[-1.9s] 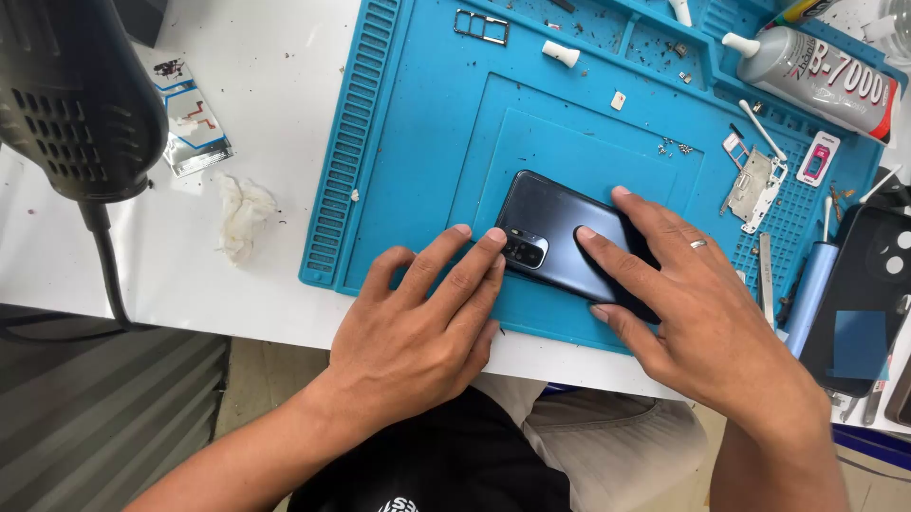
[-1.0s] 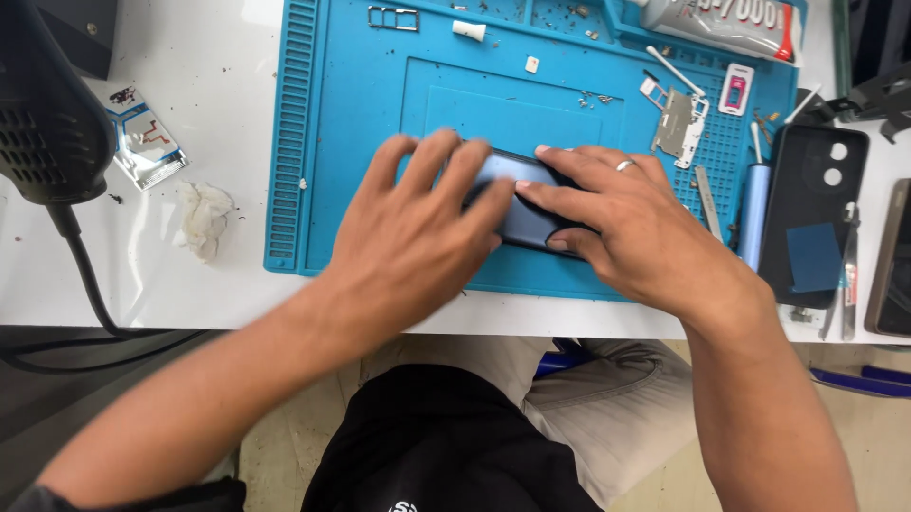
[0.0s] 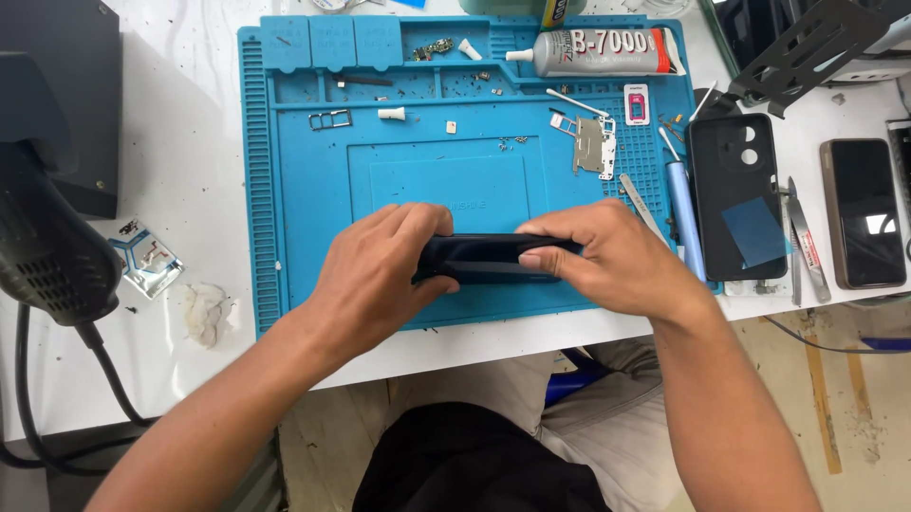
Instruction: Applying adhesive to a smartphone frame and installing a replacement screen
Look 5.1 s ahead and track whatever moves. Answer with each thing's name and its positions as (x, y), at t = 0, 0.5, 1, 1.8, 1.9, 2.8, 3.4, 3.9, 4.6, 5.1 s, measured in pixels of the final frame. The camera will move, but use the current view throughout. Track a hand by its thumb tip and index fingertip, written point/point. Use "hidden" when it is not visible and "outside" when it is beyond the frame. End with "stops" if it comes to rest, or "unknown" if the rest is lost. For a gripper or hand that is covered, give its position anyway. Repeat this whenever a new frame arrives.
dark blue smartphone: (491, 257) (549, 304) (609, 353) (597, 439) (612, 426) (660, 408) (639, 385) (635, 383) (621, 377) (613, 396)
black SIM card tray: (330, 119) (330, 119) (330, 119) (330, 119) (330, 119) (475, 221) (607, 313) (601, 317) (582, 313) (580, 338)
left hand: (450, 286)/(441, 234) (535, 325)/(531, 299) (603, 379)/(601, 350) (369, 163)/(359, 166) (348, 127)/(307, 131) (442, 167)/(437, 159) (600, 312)/(594, 316) (589, 314)/(587, 325) (573, 316)/(574, 327) (581, 319)/(619, 283)
right hand: (519, 255)/(525, 270) (605, 325)/(595, 298) (655, 366)/(648, 342) (611, 451)/(578, 382) (621, 434)/(607, 371) (674, 416)/(663, 359) (648, 391)/(635, 332) (641, 391)/(634, 336) (623, 383)/(621, 332) (619, 398)/(595, 338)

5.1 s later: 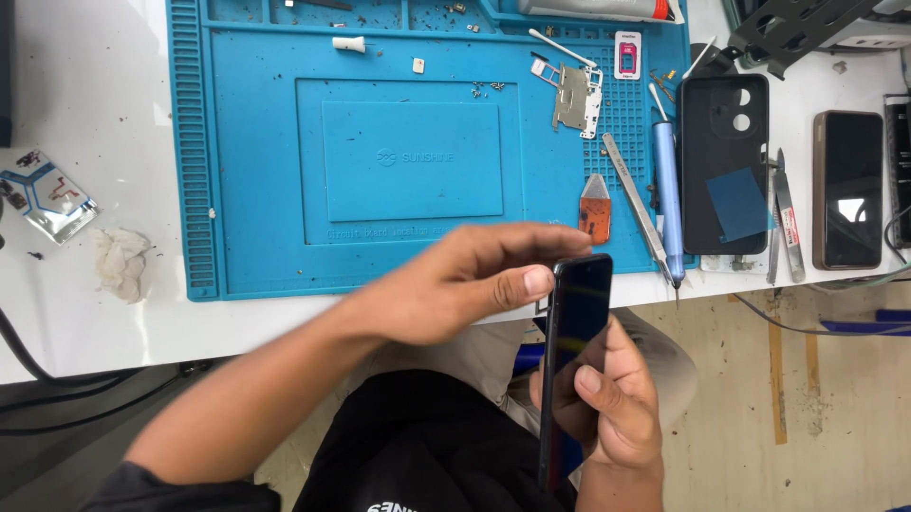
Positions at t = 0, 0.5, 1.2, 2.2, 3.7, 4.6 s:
dark blue smartphone: (575, 367) (596, 384) (609, 314) (644, 290) (677, 321) (410, 160)
left hand: (544, 282)/(590, 245) (595, 282)/(639, 257) (623, 287)/(661, 282) (644, 250)/(704, 257) (723, 310)/(736, 275) (474, 236)/(473, 216)
right hand: (581, 369)/(563, 306) (609, 378)/(577, 292) (616, 412)/(632, 319) (629, 399)/(689, 341) (698, 410)/(697, 346) (787, 352)/(774, 332)

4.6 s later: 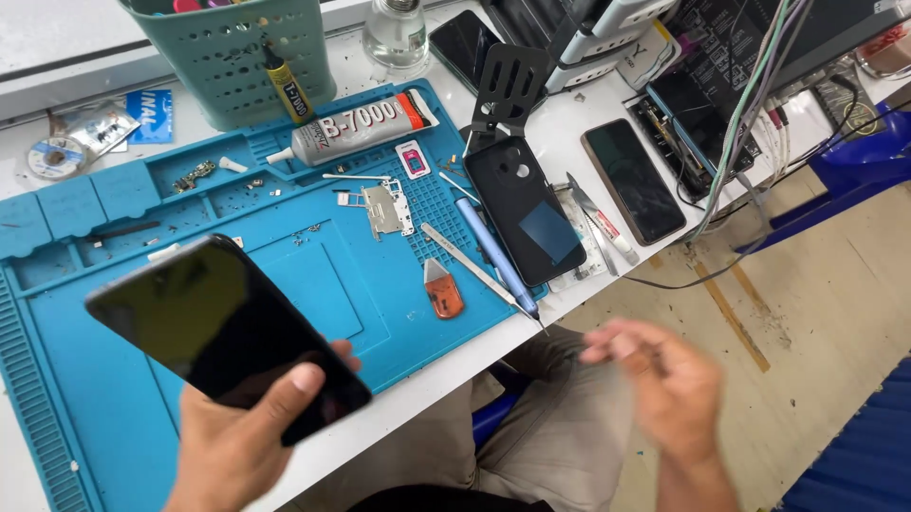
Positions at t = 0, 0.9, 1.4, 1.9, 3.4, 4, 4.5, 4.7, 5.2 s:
dark blue smartphone: (231, 338) (198, 294) (212, 297) (215, 301) (201, 303) (215, 305) (271, 318) (282, 325) (288, 314)
left hand: (314, 374)/(319, 350) (281, 312)/(249, 290) (281, 313)/(235, 281) (292, 320)/(269, 306) (288, 327)/(263, 302) (297, 333)/(278, 306) (330, 342)/(338, 327) (352, 363)/(353, 346) (327, 350)/(311, 356)
right hand: (619, 341)/(609, 326) (705, 28)/(706, 31) (693, 25)/(694, 29) (720, 32)/(712, 42) (705, 53)/(696, 62) (833, 93)/(840, 84) (605, 339)/(606, 322) (529, 341)/(526, 308) (403, 376)/(404, 323)

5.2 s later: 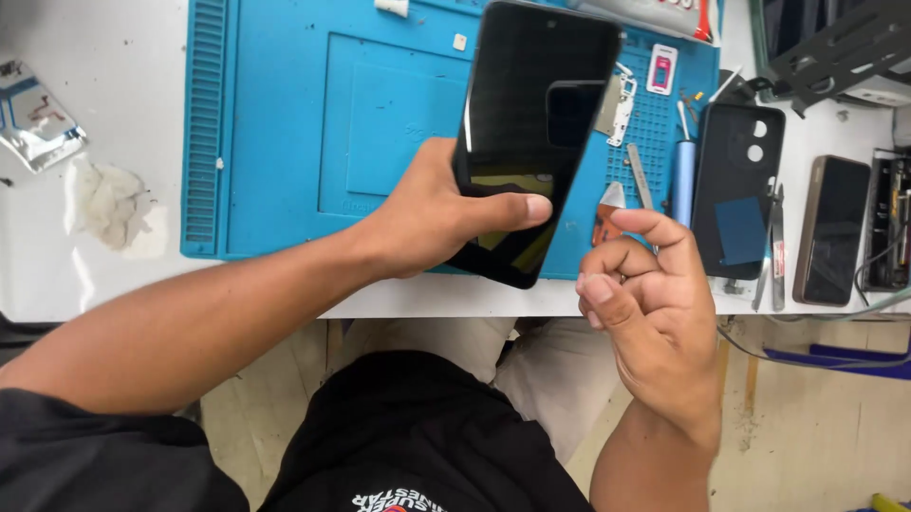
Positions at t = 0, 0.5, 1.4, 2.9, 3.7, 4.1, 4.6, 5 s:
dark blue smartphone: (527, 145) (530, 161) (531, 159) (521, 167) (527, 178) (539, 191) (486, 129) (492, 126)
left hand: (542, 206)/(515, 202) (537, 219)/(502, 214) (530, 221)/(532, 203) (539, 190)/(506, 201) (535, 177)/(515, 202) (536, 196)/(533, 211) (509, 120)/(499, 152) (500, 124)/(500, 126)
right hand: (592, 279)/(617, 228) (548, 294)/(589, 199) (528, 288)/(565, 196) (539, 284)/(550, 206) (525, 289)/(525, 242) (514, 306)/(533, 219) (565, 255)/(507, 181) (519, 216)/(507, 172)

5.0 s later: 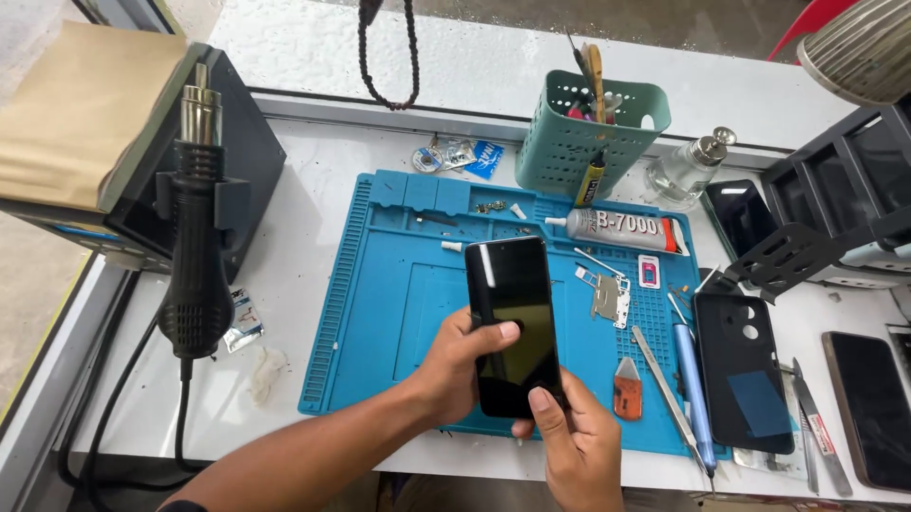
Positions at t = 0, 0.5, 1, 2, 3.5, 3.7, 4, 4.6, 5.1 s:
dark blue smartphone: (514, 327) (505, 336) (505, 348) (502, 359) (500, 337) (509, 347) (519, 361) (527, 368) (536, 374)
left hand: (515, 330)/(519, 328) (524, 334)/(523, 327) (524, 352)/(524, 341) (524, 355)/(522, 341) (524, 328)/(518, 324) (529, 344)/(527, 332) (534, 368)/(541, 345) (542, 391)/(545, 365) (545, 393)/(546, 369)
right hand: (539, 390)/(531, 356) (596, 435)/(578, 390) outside outside unknown

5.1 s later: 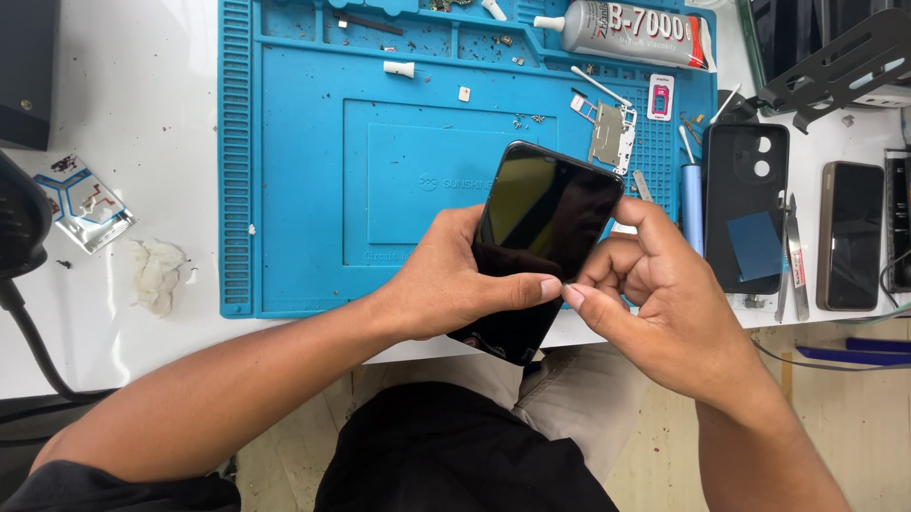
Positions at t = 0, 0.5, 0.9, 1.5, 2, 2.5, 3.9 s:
dark blue smartphone: (535, 253) (527, 256) (526, 260) (523, 272) (518, 282) (515, 285) (496, 197)
left hand: (555, 281)/(547, 245) (553, 265)/(534, 257) (556, 284)/(549, 255) (546, 289)/(530, 268) (534, 299)/(530, 275) (528, 309)/(533, 281) (511, 198)/(518, 187)
right hand: (571, 294)/(594, 229) (560, 283)/(578, 219) (579, 302)/(580, 233) (568, 308)/(573, 260) (559, 323)/(561, 266) (549, 329)/(556, 268) (529, 296)/(536, 242)

